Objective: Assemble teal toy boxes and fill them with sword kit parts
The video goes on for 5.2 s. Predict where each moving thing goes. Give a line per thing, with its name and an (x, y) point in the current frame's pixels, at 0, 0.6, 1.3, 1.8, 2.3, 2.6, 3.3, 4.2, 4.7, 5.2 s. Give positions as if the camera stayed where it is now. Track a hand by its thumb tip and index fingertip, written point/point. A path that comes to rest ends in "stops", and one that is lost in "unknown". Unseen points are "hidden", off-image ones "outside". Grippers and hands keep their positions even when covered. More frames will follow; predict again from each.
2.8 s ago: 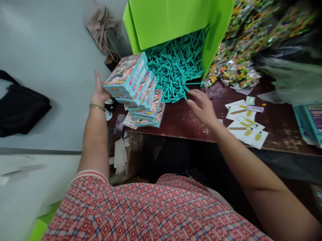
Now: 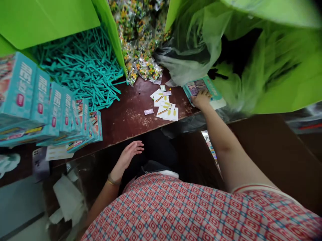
teal toy box: (202, 90) (131, 125) (124, 150) (130, 153) (129, 157) (129, 155) (124, 147) (127, 122) (125, 126) (124, 124)
small purple paper slip: (148, 112) (148, 112) (148, 112) (148, 112) (148, 112) (148, 112) (148, 112) (148, 121) hidden hidden
white card with sword picture: (164, 110) (164, 110) (164, 110) (164, 110) (164, 110) (164, 110) (164, 110) (164, 110) (165, 109) (165, 101)
left hand: (138, 143)/(141, 142) (132, 132)/(128, 125) (116, 142)/(113, 133) (118, 140)/(119, 132) (116, 141)/(118, 133) (111, 140)/(120, 136) (102, 139)/(104, 134) (121, 125)/(124, 124) (120, 131)/(123, 131) (114, 128)/(118, 129)
right hand: (191, 97)/(201, 91) (141, 142)/(137, 137) (137, 131)/(133, 127) (133, 129)/(131, 124) (126, 134)/(127, 139) (126, 136)/(122, 136) (134, 142)/(132, 123) (149, 124)/(142, 123) (168, 108)/(171, 103) (172, 99)/(172, 100)

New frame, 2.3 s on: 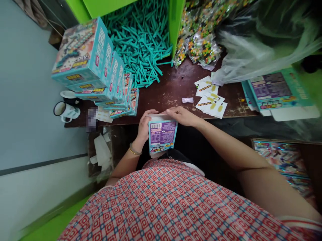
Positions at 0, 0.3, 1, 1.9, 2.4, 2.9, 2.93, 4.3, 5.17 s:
teal toy box: (162, 135) (162, 133) (163, 123) (173, 100) (171, 103) (169, 100) (168, 99) (165, 103) (162, 99)
small purple paper slip: (188, 100) (188, 100) (188, 100) (189, 107) hidden hidden hidden hidden hidden
white card with sword picture: (206, 104) (206, 104) (206, 104) (206, 104) (208, 100) (215, 89) (215, 87) hidden hidden
left hand: (151, 118)/(154, 111) (147, 115)/(155, 114) (143, 111)/(144, 107) (162, 103)/(163, 103) (161, 108)/(161, 110) (157, 103)/(158, 106) (157, 102)/(157, 106) (165, 119)/(167, 113) (163, 103)/(165, 102)
right hand: (164, 113)/(161, 119) (162, 116)/(157, 115) (169, 123)/(171, 104) (189, 110)/(181, 106) (213, 99)/(218, 95) (226, 88)/(225, 90) (227, 87)/(226, 88) (200, 97)/(202, 92) (184, 72)/(185, 71)

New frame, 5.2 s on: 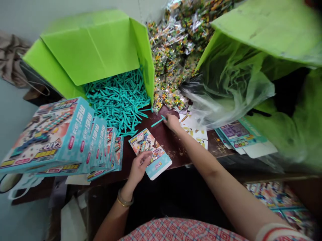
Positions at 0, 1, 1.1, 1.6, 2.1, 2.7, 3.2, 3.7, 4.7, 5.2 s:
teal toy box: (149, 153) (149, 152) (149, 150) (150, 150) (150, 150) (150, 150) (146, 147) (151, 177) (164, 195) (159, 200)
clear bag of colorful bricks: (172, 100) (145, 147) (146, 148) (160, 153) (166, 169) (172, 166) (188, 163) (195, 184) (163, 167) (156, 177)
black plastic sword base piece: hidden (313, 97) (283, 99) (283, 112) (182, 178) (184, 183) (199, 172) (235, 232) (155, 217) hidden
left hand: (151, 157)/(153, 153) (156, 143)/(156, 137) (156, 148)/(154, 141) (168, 155)/(165, 148) (172, 179)/(173, 178) (181, 203)/(173, 180) (140, 166)/(142, 158) (134, 202)/(139, 193) (147, 175)/(150, 175) (143, 176)/(147, 175)
right hand: (165, 119)/(166, 118) (242, 125)/(225, 127) (276, 94)/(262, 100) (271, 111)/(264, 118) (179, 187)/(180, 182) (183, 189)/(178, 177) (208, 182)/(205, 173) (226, 230)/(213, 191) (165, 196)/(152, 188) (159, 200)/(148, 184)

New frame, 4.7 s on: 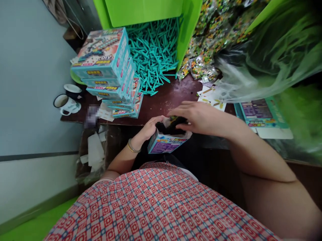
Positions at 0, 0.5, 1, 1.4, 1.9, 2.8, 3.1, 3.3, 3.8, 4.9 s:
teal toy box: (100, 52) (100, 52) (100, 52) (100, 52) (100, 52) (100, 52) (100, 52) (100, 52) (100, 52) (117, 81)
stack of teal toy boxes: (117, 90) (117, 90) (117, 90) (117, 90) (117, 90) (117, 90) (117, 90) (117, 90) (117, 90) (122, 103)
teal toy box: (169, 139) (164, 139) (164, 139) (165, 134) (174, 118) (166, 112) (166, 111) (165, 112) (84, 2) (111, 56)
clear bag of colorful bricks: (172, 125) (164, 131) (168, 127) (171, 123) (176, 118) hidden hidden hidden hidden hidden
left hand: (162, 117)/(163, 119) (159, 115)/(160, 118) (155, 115)/(157, 119) (153, 120)/(157, 120) (166, 116)/(165, 109) (156, 105)/(164, 100) (160, 115)/(162, 112) (163, 119)/(158, 112) (86, 67)/(17, 20) (111, 118)/(116, 115)
right hand: (175, 127)/(166, 120) (168, 132)/(162, 121) (181, 142)/(176, 134) (175, 129)/(177, 116) (181, 113)/(188, 93) (172, 106)/(165, 102) (174, 111)/(166, 105) (173, 110)/(167, 104) (211, 107)/(206, 100) (82, 51)/(82, 42)

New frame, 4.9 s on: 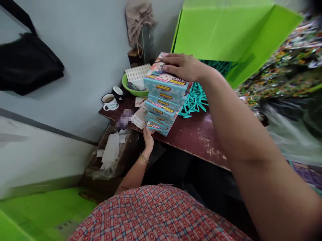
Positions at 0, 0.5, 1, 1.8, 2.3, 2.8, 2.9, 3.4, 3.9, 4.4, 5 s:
teal toy box: (165, 96) (178, 110) (197, 131) (226, 126) (238, 113) (289, 99) (290, 99) (291, 100) (299, 97) (290, 96) (287, 102)
stack of teal toy boxes: (162, 115) (191, 138) (172, 126) (182, 122) (193, 119) (229, 114) (229, 113) (229, 115) (232, 112) (229, 112) (233, 112)
teal toy box: (169, 75) (181, 133) (232, 133) (236, 130) (248, 114) (299, 97) (300, 97) (301, 98) (310, 93) (301, 93) (299, 101)
right hand: (160, 69)/(159, 61) (170, 138)/(168, 101) (256, 148)/(268, 106) (226, 128)/(224, 122) (252, 121)/(239, 117) (302, 108)/(297, 105) (294, 107)/(289, 104) (278, 112)/(271, 108) (241, 106)/(240, 100) (320, 91)/(305, 95) (257, 104)/(259, 95)

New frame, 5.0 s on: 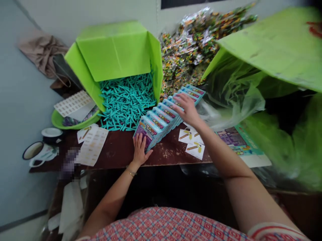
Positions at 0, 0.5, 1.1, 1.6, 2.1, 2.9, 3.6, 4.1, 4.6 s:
white sheet of small label stickers: (92, 145) (92, 145) (89, 157) (138, 182) (155, 178) (150, 182) (147, 184) (151, 166) (150, 164)
left hand: (152, 150)/(146, 137) (149, 150)/(144, 138) (87, 163)/(85, 168) (123, 174)/(118, 179) (144, 166)/(141, 164) (149, 171)/(147, 173) (146, 167)/(145, 171) (146, 158)/(145, 160) (143, 158)/(143, 160)
right hand: (173, 107)/(172, 99) (163, 129)/(163, 117) (150, 169)/(143, 154) (147, 172)/(154, 173) (160, 169)/(163, 171) (161, 180)/(156, 170) (154, 167)/(150, 158) (146, 123)/(149, 109) (153, 120)/(157, 114)

